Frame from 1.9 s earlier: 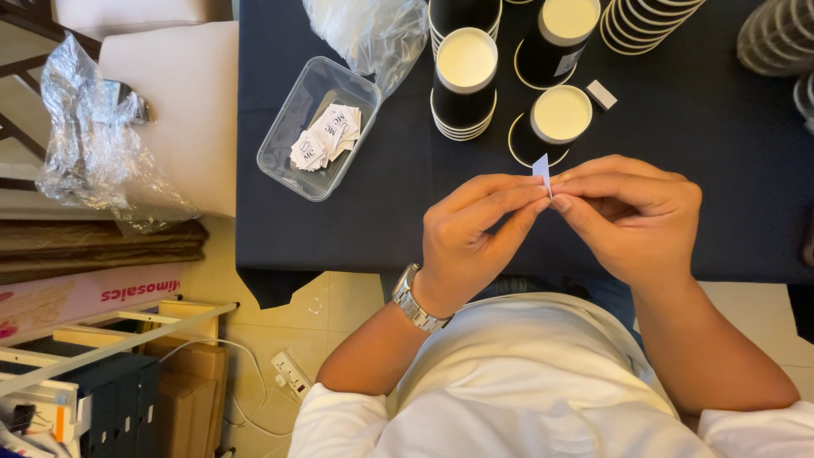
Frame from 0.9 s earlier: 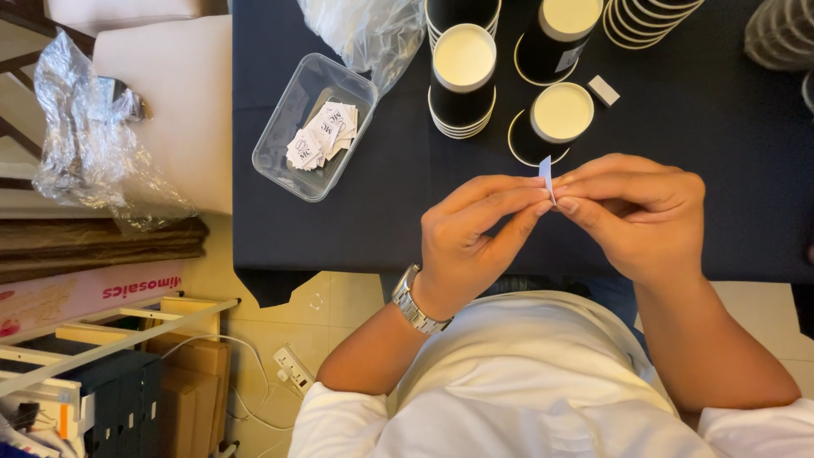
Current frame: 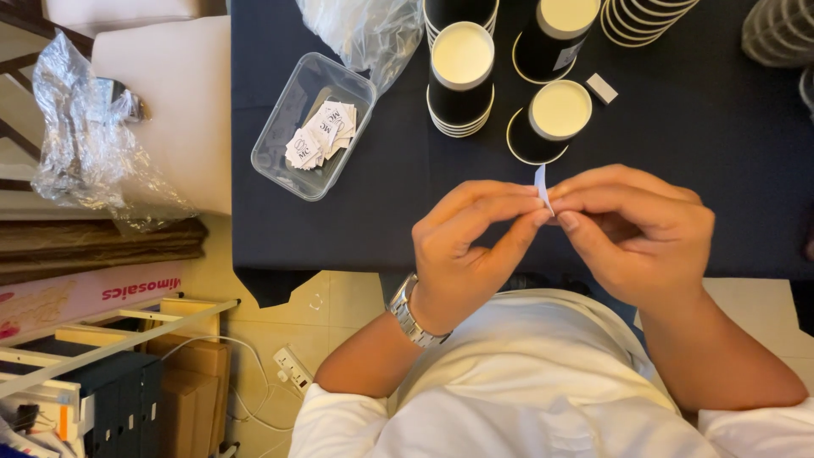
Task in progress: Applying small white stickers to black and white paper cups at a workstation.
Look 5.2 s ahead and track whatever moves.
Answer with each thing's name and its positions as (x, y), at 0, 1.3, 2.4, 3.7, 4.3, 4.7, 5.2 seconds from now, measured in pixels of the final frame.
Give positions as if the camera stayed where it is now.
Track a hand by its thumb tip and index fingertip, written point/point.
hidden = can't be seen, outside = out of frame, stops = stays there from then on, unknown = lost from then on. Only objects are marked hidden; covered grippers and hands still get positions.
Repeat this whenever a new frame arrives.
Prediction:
white MC logo sticker: (543, 188) (547, 203) (547, 203) (549, 198) (534, 190) (529, 198) (519, 209)
left hand: (543, 212)/(538, 205) (549, 230)/(543, 223) (548, 230)/(541, 223) (543, 222)/(543, 214) (524, 207)/(526, 201) (512, 208)/(517, 208) (527, 221)/(515, 194)
right hand: (556, 208)/(558, 206) (560, 228)/(562, 230) (559, 226)/(561, 227) (557, 210)/(559, 220) (534, 212)/(541, 196) (553, 190)/(551, 193) (545, 223)/(544, 176)

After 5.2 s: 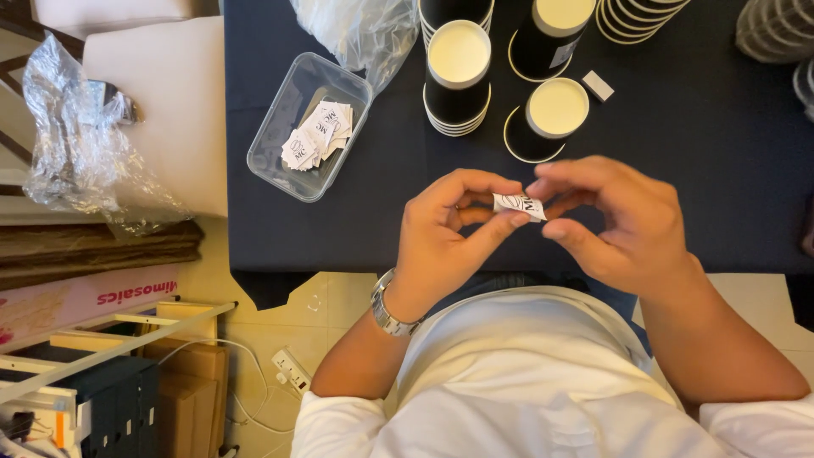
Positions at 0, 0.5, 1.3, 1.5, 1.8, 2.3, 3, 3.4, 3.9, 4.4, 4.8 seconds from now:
white MC logo sticker: (518, 206) (528, 210) (539, 179) (536, 178) (533, 180) (554, 199) (634, 124) (635, 144) (593, 178) (572, 181) (560, 174)
white sticker backing paper: (534, 200) (531, 207) (542, 177) (538, 175) (534, 176) hidden hidden hidden hidden hidden hidden
black paper cup with white rim: (547, 120) (547, 120) (547, 120) (547, 120) (547, 120) (547, 120) (569, 97) (565, 143) (544, 147) (543, 153) (542, 156)
left hand: (526, 218)/(512, 191) (534, 224)/(519, 203) (534, 206)/(529, 181) (532, 201)/(526, 180) (530, 197)/(526, 184) (544, 191)/(555, 188) (574, 125)/(586, 40) (565, 168)/(531, 137) (523, 157)/(523, 129) (523, 166)/(512, 118) (516, 158)/(531, 134)
right hand: (543, 220)/(542, 172) (545, 216)/(564, 164) (547, 185)/(575, 127) (543, 182)/(572, 124) (542, 183)/(571, 130) (581, 174)/(543, 171) (642, 123)/(640, 129) (648, 136)/(641, 137) (602, 169)/(593, 173) (586, 172)/(584, 175) (572, 169)/(573, 172)

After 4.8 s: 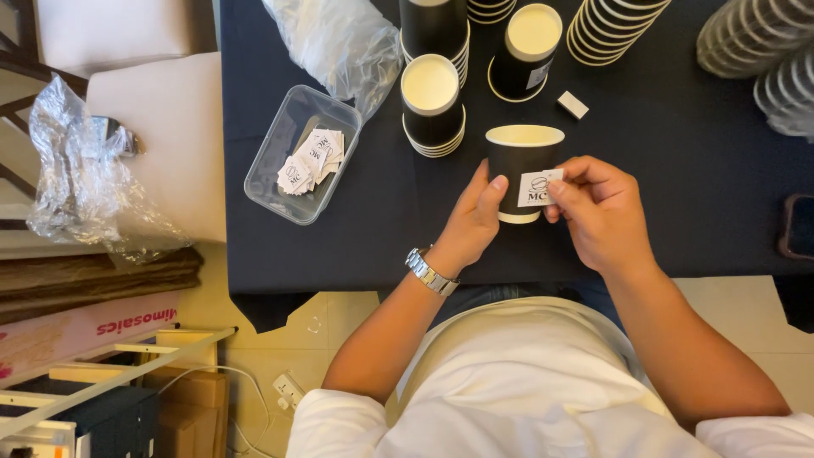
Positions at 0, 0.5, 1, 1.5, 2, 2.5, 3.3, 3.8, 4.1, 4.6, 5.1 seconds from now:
white MC logo sticker: (541, 188) (532, 183) (522, 181) (511, 178) (515, 193) (509, 182) (536, 50) (515, 157) (520, 155) (564, 155) (559, 157)
white sticker backing paper: hidden hidden hidden (587, 132) (589, 120) (589, 120) (589, 120) (615, 129) (629, 134) (653, 142) (647, 144)
black paper cup with white rim: (523, 172) (518, 170) (512, 169) (508, 168) (517, 174) (508, 166) (551, 25) (525, 132) (533, 129) (583, 132) (577, 134)
black paper cup with logo label: (525, 52) (525, 52) (525, 52) (525, 52) (525, 52) (525, 52) (525, 52) (517, 144) (525, 144) (570, 148) (558, 152)
folded white backing paper: (572, 106) (572, 106) (572, 106) (572, 106) (572, 106) (572, 106) (572, 106) (576, 102) (578, 100) (642, 116) (631, 125)
left hand: (499, 175)/(512, 152) (515, 178)/(511, 159) (508, 168)/(511, 157) (500, 171)/(506, 147) (495, 172)/(511, 151) (484, 173)/(498, 141) (505, 172)/(509, 150) (529, 195)/(487, 147) (538, 186)/(496, 121) (563, 193)/(535, 123) (404, 168)/(383, 157)
right hand: (552, 184)/(553, 186) (543, 179)/(544, 182) (542, 179)/(534, 183) (606, 139)/(605, 122) (523, 180)/(532, 135) (515, 190)/(515, 134) (533, 43)/(567, 29) (530, 187)/(535, 72) (571, 162)/(550, 115) (629, 152)/(631, 128) (495, 201)/(509, 204)

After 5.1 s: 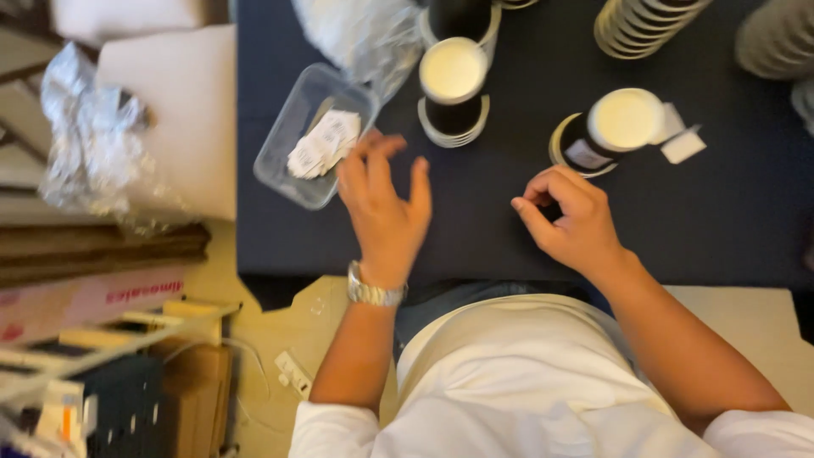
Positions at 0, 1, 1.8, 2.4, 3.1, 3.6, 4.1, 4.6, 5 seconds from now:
white MC logo sticker: hidden (356, 132) (427, 171) (529, 188) (553, 211) (551, 213) (551, 214) (549, 211) (550, 204)
left hand: (423, 158)/(403, 145) (358, 142)/(349, 118) (421, 146)/(412, 145) (510, 193)/(507, 182) (547, 238)/(548, 235) (540, 241)/(545, 239) (540, 244)/(545, 239) (540, 243)/(542, 237) (540, 235)/(545, 229)
right hand: (514, 198)/(528, 201) (506, 200)/(515, 205) (450, 204)/(461, 163) (540, 187)/(543, 187) (559, 230)/(563, 233) (556, 236)/(562, 236) (555, 239)/(561, 235) (553, 238)/(559, 233) (556, 231)/(561, 226)

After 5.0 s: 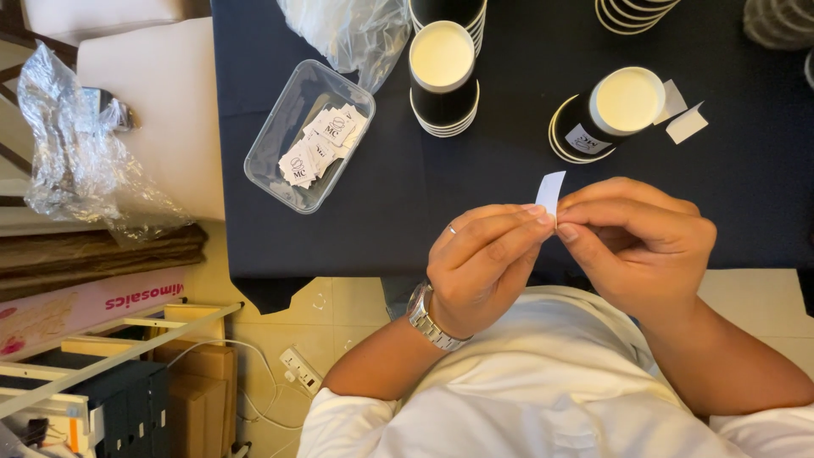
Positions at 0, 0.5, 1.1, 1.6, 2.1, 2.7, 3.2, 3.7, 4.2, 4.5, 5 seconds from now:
white MC logo sticker: (549, 195) (554, 168) (559, 119) (558, 118) (553, 134) (561, 158) (557, 140) (573, 146) stops
left hand: (540, 228)/(544, 222) (546, 202)/(552, 195) (548, 151)/(555, 141) (550, 149)/(555, 139) (541, 167)/(544, 156) (558, 185)/(566, 183) (569, 165)/(572, 156) (588, 176)/(592, 170) (594, 176)/(591, 167) (585, 176)/(586, 168) (591, 172)/(586, 170)
right hand: (556, 222)/(561, 217) (559, 197)/(568, 192) (567, 154)/(573, 151) (567, 150)/(570, 148) (558, 168)/(562, 162) (572, 174)/(575, 184) (573, 165)/(569, 163) (586, 166)/(581, 166) (585, 173)/(580, 165) (586, 171)/(576, 163) (591, 167)/(581, 164)

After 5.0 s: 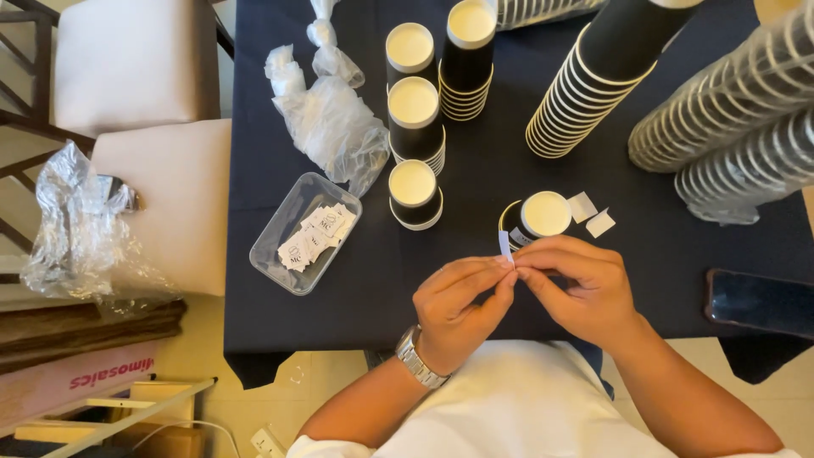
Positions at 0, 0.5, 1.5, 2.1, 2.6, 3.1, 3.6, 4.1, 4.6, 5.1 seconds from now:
white MC logo sticker: (505, 247) (516, 248) (517, 252) (514, 255) (530, 252) (532, 254) (529, 250) (525, 248) (522, 245) (526, 254)
left hand: (518, 270)/(513, 269) (512, 267)/(510, 266) (510, 272)/(506, 262) (504, 273)/(504, 265) (522, 273)/(520, 260) (522, 267)/(524, 263) (519, 256)/(519, 256) (507, 248)/(507, 252) (504, 244)/(505, 244) (535, 261)/(517, 241)
right hand: (520, 264)/(513, 262) (516, 266)/(512, 267) (512, 264)/(510, 276) (506, 268)/(511, 282) (523, 263)/(526, 279) (528, 264)/(532, 279) (515, 270)/(535, 247) (546, 242)/(542, 247) (542, 253)/(562, 213) (542, 243)/(525, 243)

